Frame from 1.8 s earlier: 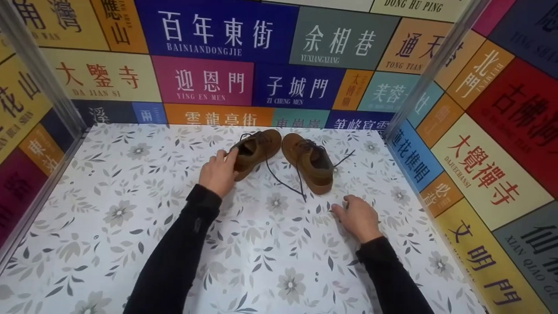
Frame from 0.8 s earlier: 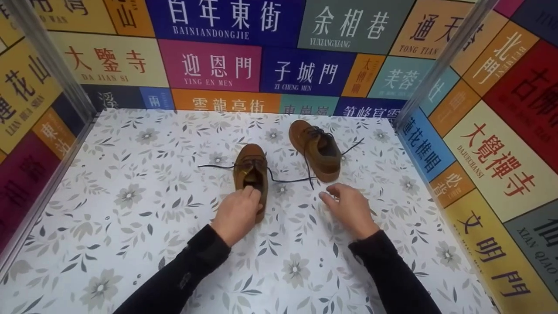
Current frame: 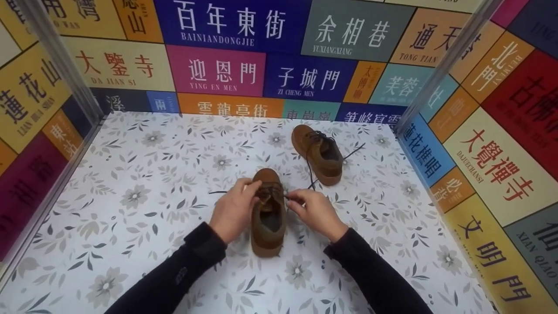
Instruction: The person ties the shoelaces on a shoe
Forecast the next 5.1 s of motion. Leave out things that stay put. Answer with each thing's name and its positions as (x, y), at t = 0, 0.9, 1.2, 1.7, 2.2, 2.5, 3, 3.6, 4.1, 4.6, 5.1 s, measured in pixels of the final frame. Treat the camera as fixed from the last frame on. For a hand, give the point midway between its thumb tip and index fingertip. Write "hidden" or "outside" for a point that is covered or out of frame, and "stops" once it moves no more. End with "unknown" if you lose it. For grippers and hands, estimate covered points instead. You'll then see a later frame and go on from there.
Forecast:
left hand: (267, 190) (276, 174) (289, 177) (282, 176) (281, 177) stops
right hand: (292, 197) (295, 175) (286, 169) (286, 177) (290, 176) (292, 174) (291, 176) (295, 186) (301, 183) (306, 168) (307, 170)

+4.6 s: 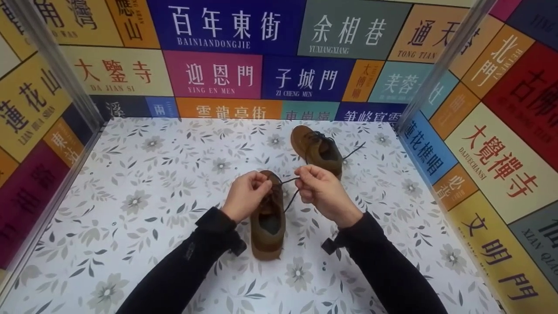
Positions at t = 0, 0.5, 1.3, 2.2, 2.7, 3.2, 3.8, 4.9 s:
left hand: (275, 179) (275, 178) (276, 177) (271, 181) (222, 187) unknown
right hand: (304, 170) (305, 172) (295, 180) (300, 178) (344, 185) (327, 184) (287, 192) (304, 189)

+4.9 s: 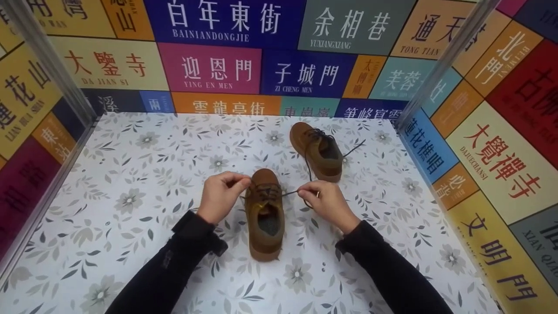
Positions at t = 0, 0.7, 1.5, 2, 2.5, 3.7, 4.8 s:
brown lace-up shoe: (265, 215) (267, 217) (265, 215) (266, 215) (264, 202) (267, 216) (266, 216)
left hand: (256, 176) (273, 181) (260, 180) (260, 184) unknown
right hand: (304, 189) (283, 171) (281, 181) (285, 178) (287, 176) (290, 199) (280, 189)

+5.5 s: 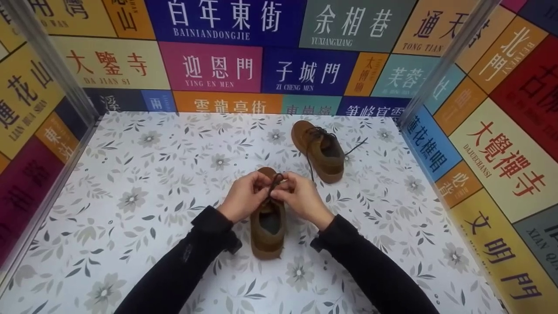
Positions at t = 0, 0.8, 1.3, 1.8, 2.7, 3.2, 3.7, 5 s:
brown lace-up shoe: (268, 215) (267, 213) (267, 213) (266, 209) (174, 142) (173, 148) stops
brown lace-up shoe: (319, 151) (319, 151) (319, 151) (319, 151) (319, 151) (316, 154) (283, 204) (280, 216)
left hand: (276, 182) (251, 190) (248, 187) (279, 239) (177, 153) (249, 178) (259, 224) (271, 184)
right hand: (278, 181) (291, 188) (299, 190) (308, 193) (333, 171) (333, 165) (291, 221) (300, 200)

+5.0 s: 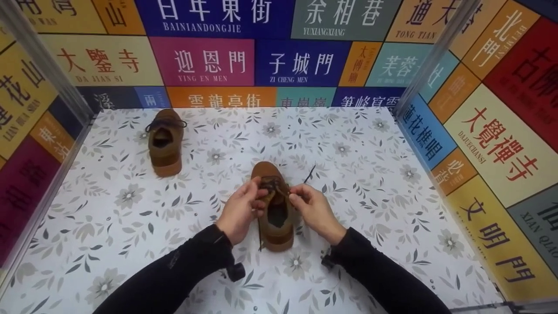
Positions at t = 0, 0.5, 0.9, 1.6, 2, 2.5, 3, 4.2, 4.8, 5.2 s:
left hand: (265, 176) (265, 183) (283, 172) (277, 166) (280, 166) (281, 166) (279, 165) (266, 186) (224, 205) (252, 194)
right hand: (295, 191) (301, 188) (298, 162) (293, 178) (300, 171) (296, 174) (292, 181) (340, 167) (347, 179) (303, 177)

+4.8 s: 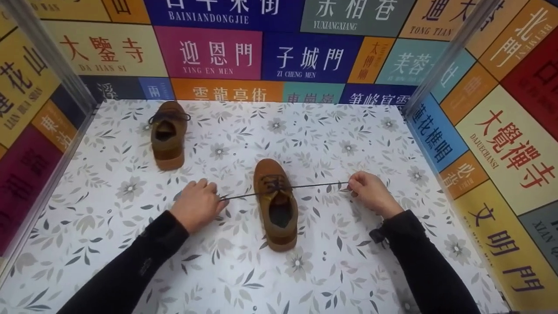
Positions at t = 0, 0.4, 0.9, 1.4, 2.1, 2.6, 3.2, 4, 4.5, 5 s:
left hand: (226, 202) (256, 192) (258, 190) (259, 182) (291, 173) (293, 177) (286, 174) (282, 170) (265, 171) (279, 176)
right hand: (353, 180) (308, 176) (299, 181) (311, 184) (295, 167) (288, 166) (289, 157) (283, 168) (289, 161) (289, 158)

